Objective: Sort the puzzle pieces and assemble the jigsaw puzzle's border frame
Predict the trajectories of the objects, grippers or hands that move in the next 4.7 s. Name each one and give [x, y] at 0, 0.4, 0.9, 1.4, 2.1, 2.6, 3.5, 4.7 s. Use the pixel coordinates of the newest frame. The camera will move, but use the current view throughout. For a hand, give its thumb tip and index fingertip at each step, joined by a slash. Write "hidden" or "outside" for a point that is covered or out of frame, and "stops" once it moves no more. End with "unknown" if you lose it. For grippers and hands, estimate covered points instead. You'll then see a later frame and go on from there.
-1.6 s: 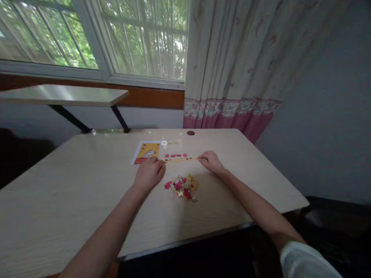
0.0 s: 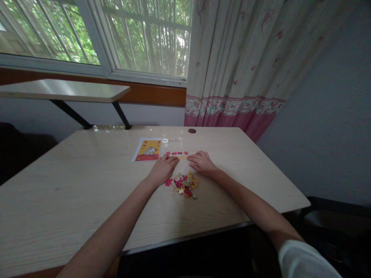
yellow puzzle piece with dark marks: hidden hidden hidden hidden [193, 174] [186, 171] [207, 148] hidden
left hand: [174, 166]/[180, 161] [174, 166]/[180, 160] [173, 166]/[176, 164] [176, 170]/[179, 169] [180, 173]/[184, 174] [186, 175]/[186, 176] [174, 170]/[175, 173] [176, 172]/[176, 174]
right hand: [189, 165]/[187, 159] [190, 163]/[187, 159] [200, 157]/[199, 156] [193, 175]/[188, 171] [193, 175]/[191, 175] [187, 174]/[186, 170] [207, 152]/[207, 146] [198, 168]/[195, 164]

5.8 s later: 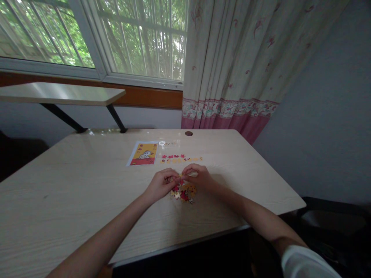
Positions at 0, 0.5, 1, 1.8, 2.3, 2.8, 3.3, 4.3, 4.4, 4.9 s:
yellow puzzle piece: [181, 176] [181, 175] [201, 152] [207, 158] stops
left hand: [180, 179]/[180, 181] [178, 177]/[177, 179] [174, 174]/[176, 175] [173, 175]/[175, 175] [173, 175]/[175, 176] [172, 175]/[175, 175] [172, 174]/[175, 175] [177, 181]/[175, 182] stops
right hand: [182, 178]/[183, 175] [184, 177]/[184, 176] [206, 152]/[205, 152] [209, 158]/[209, 158] [206, 157]/[205, 156] [206, 157]/[204, 156] [208, 158]/[207, 158] [180, 188]/[181, 183] [180, 186]/[182, 183] [184, 181]/[182, 175]

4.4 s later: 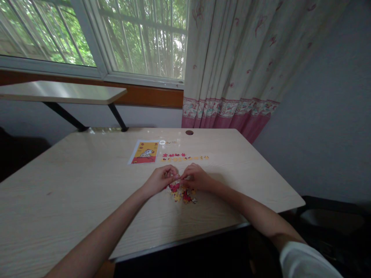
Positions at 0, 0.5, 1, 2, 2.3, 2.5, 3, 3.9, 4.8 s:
red puzzle piece: hidden hidden hidden [181, 175] [179, 170] [180, 171] [187, 164] [190, 154] [189, 154]
left hand: [179, 177]/[176, 178] [176, 177]/[177, 178] [177, 179]/[178, 181] [180, 180]/[180, 182] [177, 171]/[176, 174] [178, 172]/[176, 175] [175, 175]/[175, 176] [170, 180]/[171, 182] [177, 185]/[180, 184]
right hand: [180, 184]/[182, 181] [184, 180]/[182, 173] [184, 185]/[184, 183] [182, 179]/[180, 173] [183, 175]/[184, 169] [183, 175]/[183, 170] [189, 168]/[188, 164] [191, 154]/[192, 153] [184, 183]/[182, 179]

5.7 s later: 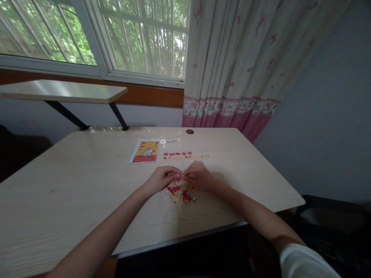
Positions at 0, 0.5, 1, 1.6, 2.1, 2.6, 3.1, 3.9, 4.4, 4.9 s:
yellow and white puzzle piece: [183, 173] [182, 176] [181, 174] [196, 156] [182, 141] stops
right hand: [183, 178]/[184, 177] [186, 175]/[184, 173] [186, 176]/[187, 174] [200, 157]/[199, 157] [185, 142]/[186, 142] [184, 141]/[184, 141] [183, 141]/[183, 140] [187, 175]/[185, 173] [187, 176]/[185, 174] [184, 171]/[185, 170]

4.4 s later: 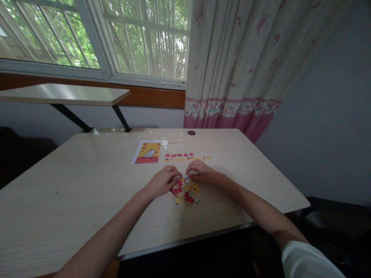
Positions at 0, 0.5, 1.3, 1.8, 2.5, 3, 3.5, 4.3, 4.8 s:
white puzzle piece with black lines: [187, 175] [181, 171] [195, 158] [193, 150] [190, 141] stops
black and white patterned puzzle piece: hidden hidden hidden hidden hidden hidden hidden [180, 176] [190, 160]
left hand: [180, 179]/[183, 179] [178, 172]/[178, 175] [174, 172]/[177, 172] [173, 173]/[176, 173] [173, 171]/[175, 173] [173, 171]/[175, 174] [179, 180]/[179, 177] [180, 178]/[180, 176] [176, 174]/[178, 172]
right hand: [189, 177]/[187, 175] [186, 172]/[187, 171] [200, 158]/[198, 158] [197, 152]/[196, 152] [193, 143]/[193, 143] [191, 142]/[191, 142] [184, 167]/[183, 167] [183, 178]/[183, 176] [194, 161]/[193, 161]

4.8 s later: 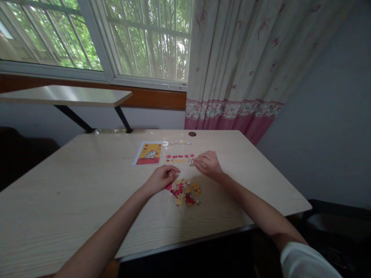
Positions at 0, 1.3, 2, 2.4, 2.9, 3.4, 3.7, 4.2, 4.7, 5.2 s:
black and white patterned puzzle piece: [191, 161] [198, 143] [196, 144] stops
yellow patterned puzzle piece: hidden hidden hidden hidden [183, 180] [184, 171] [183, 172] [192, 163] [199, 154] [202, 144]
left hand: [177, 176]/[179, 173] [176, 176]/[178, 177] [176, 176]/[178, 176] [176, 176]/[178, 177] [176, 176]/[179, 178] [182, 176]/[182, 179] [180, 174]/[180, 176] [177, 171]/[178, 173] [175, 179]/[175, 182] [176, 185]/[177, 184]
right hand: [195, 162]/[194, 163] [200, 142]/[200, 142] [198, 143]/[198, 144] [195, 152]/[194, 152] [186, 183]/[183, 179] [185, 172]/[186, 171] [185, 174]/[185, 173] [195, 163]/[194, 163] [202, 154]/[201, 154] [203, 144]/[203, 144]

